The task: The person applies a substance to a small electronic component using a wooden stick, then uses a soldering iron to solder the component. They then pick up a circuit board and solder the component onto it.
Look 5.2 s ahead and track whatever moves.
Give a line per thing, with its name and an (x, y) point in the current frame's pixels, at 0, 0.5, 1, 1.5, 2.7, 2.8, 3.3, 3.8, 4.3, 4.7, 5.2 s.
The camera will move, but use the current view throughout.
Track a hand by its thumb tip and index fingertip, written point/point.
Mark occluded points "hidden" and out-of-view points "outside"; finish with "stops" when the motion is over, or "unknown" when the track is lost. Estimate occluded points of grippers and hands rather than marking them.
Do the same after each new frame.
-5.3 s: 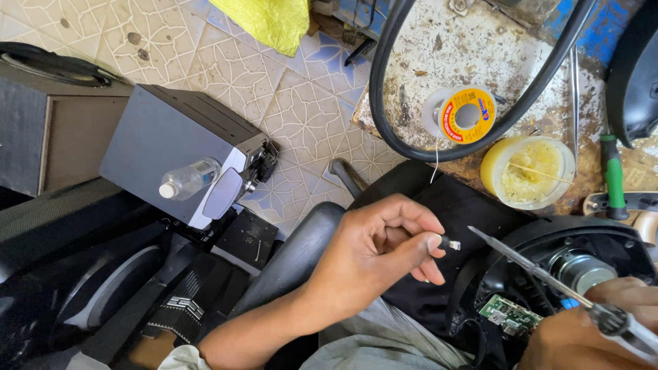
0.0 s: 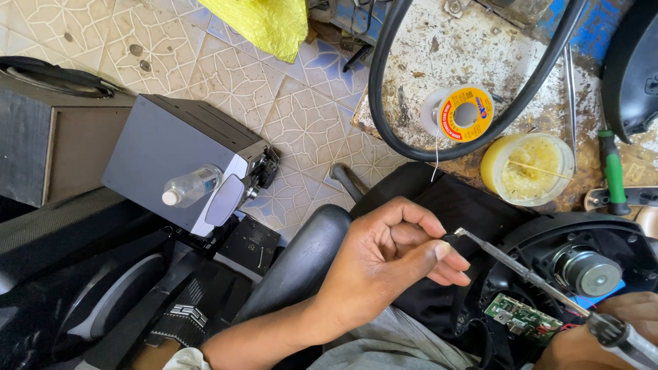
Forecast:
soldering iron: hidden hidden hidden outside (562, 329) (563, 330) (563, 328) (565, 324) (560, 321) (566, 325) outside
small black and silver connector: (453, 235) (455, 235) (446, 244) (445, 239) (449, 241) (450, 241) (448, 242) (448, 240) (447, 239) (446, 240) (466, 252)
left hand: (442, 247)/(438, 238) (444, 246)/(437, 239) (439, 256)/(432, 248) (439, 251)/(434, 242) (440, 254)/(432, 247) (442, 258)/(434, 247) (440, 257)/(434, 247) (439, 255)/(433, 246) (440, 254)/(432, 244) (438, 254)/(431, 242) (455, 267)/(448, 253)

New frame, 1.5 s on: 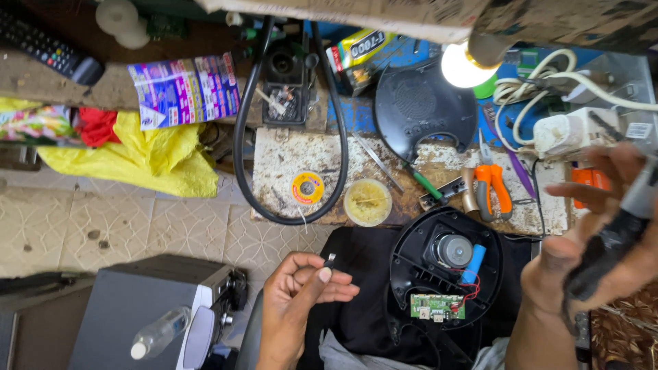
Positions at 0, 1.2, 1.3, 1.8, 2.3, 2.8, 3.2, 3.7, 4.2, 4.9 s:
soldering iron: (622, 231) (434, 288) (431, 287) (434, 287) (434, 284) (436, 284) (432, 283) (477, 273) (514, 302) (486, 285)
small black and silver connector: (329, 261) (320, 259) (320, 258) (320, 259) (319, 258) (319, 258) (320, 259) (338, 262) (421, 297) (443, 306)
left hand: (327, 270)/(325, 267) (317, 269)/(313, 267) (318, 270)/(314, 267) (318, 270)/(315, 267) (317, 270)/(313, 266) (318, 269)/(313, 266) (318, 270)/(313, 265) (335, 275)/(329, 268) (420, 309)/(417, 289) (447, 316)/(442, 299)
right hand: (556, 244)/(657, 183) (478, 307)/(455, 300) (477, 315)/(462, 289) (478, 304)/(461, 296) (484, 313)/(467, 286) (479, 296)/(467, 290) (473, 299)/(466, 280) (531, 318)/(516, 285) (501, 328)/(496, 317) (474, 314)/(478, 305)

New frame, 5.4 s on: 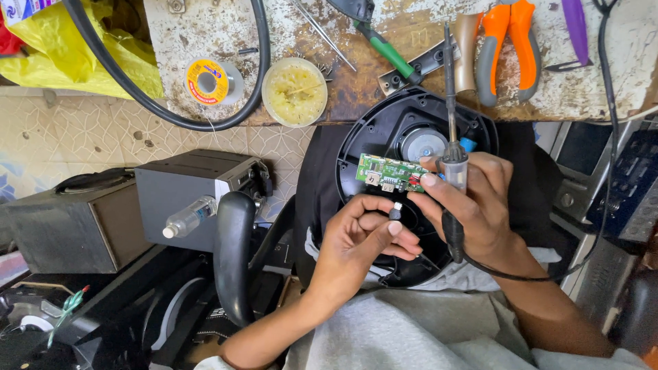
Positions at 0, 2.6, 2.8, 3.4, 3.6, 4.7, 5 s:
small black and silver connector: (396, 211) (387, 235) (372, 241) (367, 276) (418, 263) (361, 258) (358, 253)
left hand: (398, 224)/(399, 212) (382, 255)/(398, 242) (368, 259)/(382, 250) (357, 298)/(374, 284) (350, 302)/(368, 274) (349, 266)/(349, 264) (347, 257)/(348, 260)

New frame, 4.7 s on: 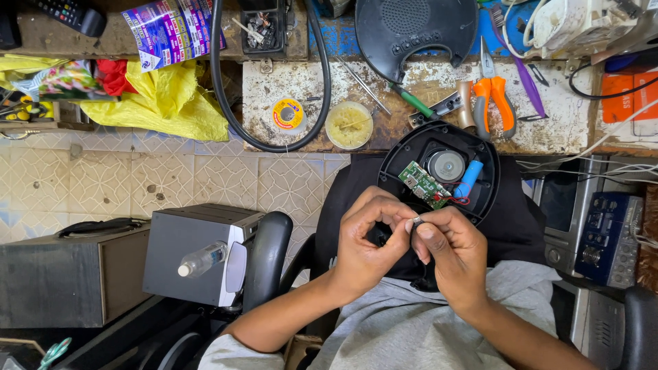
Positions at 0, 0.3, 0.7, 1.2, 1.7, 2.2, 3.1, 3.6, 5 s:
small black and silver connector: (417, 221) (413, 221) (414, 222) (422, 221) (430, 228) (430, 228) (437, 240) (433, 236) (474, 245)
left hand: (413, 220)/(413, 218) (408, 219)/(411, 218) (407, 219)/(409, 220) (419, 224)/(425, 215) (426, 234)/(418, 203) (424, 236)/(409, 219) (430, 246)/(418, 236) (426, 242)/(408, 225) (456, 259)/(442, 242)
right hand: (424, 226)/(414, 229) (421, 227)/(414, 228) (422, 227)/(414, 227) (430, 231)/(436, 221) (443, 228)/(438, 219) (437, 224)/(436, 221) (449, 237)/(443, 240) (446, 236)/(439, 233) (484, 248)/(473, 240)

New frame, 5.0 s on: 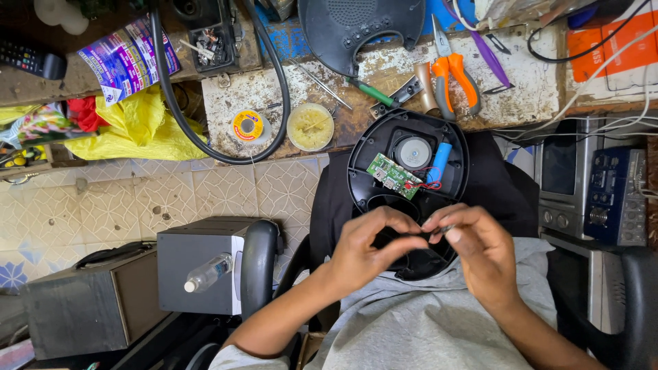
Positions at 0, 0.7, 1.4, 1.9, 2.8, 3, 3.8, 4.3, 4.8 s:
small black and silver connector: (442, 231) (429, 213) (439, 208) (436, 214) (441, 219) (439, 220) (434, 220) (428, 221) (427, 220)
green circuit board: (394, 176) (402, 186) (417, 202) (410, 213) (414, 216) (414, 216) (414, 214) (412, 218) (409, 216)
left hand: (421, 249)/(406, 234) (395, 194)/(392, 156) (408, 218)/(415, 205) (420, 230)/(406, 185) (410, 217)/(407, 202) (410, 217)/(407, 201) (407, 216)/(409, 197) (405, 216)/(415, 200) (410, 216)/(414, 200)
right hand: (451, 233)/(442, 226) (432, 218)/(424, 206) (442, 213)/(434, 203) (443, 217)/(434, 207) (446, 225)/(449, 215) (445, 225)/(446, 215) (435, 228)/(443, 217) (433, 228)/(437, 218) (433, 225)/(434, 217)

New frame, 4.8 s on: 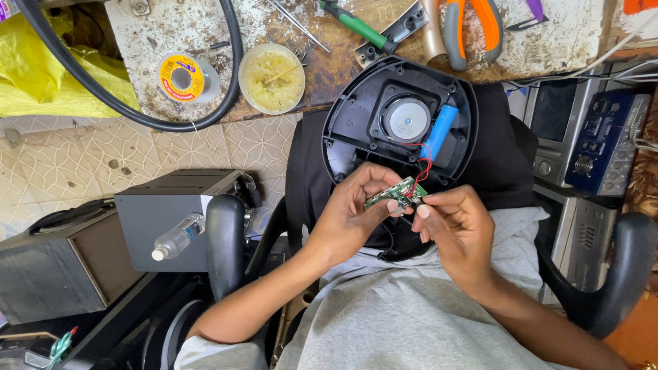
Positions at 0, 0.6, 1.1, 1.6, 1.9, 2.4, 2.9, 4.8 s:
green circuit board: (396, 196) (395, 196) (394, 195) (393, 194) (392, 191) (393, 196) (393, 200) (384, 213)
left hand: (399, 202)/(404, 181) (400, 201)/(400, 179) (400, 201)/(398, 177) (401, 203)/(400, 177) (400, 202)/(398, 173) (398, 201)/(397, 171) (405, 207)/(400, 174) (392, 222)/(396, 185)

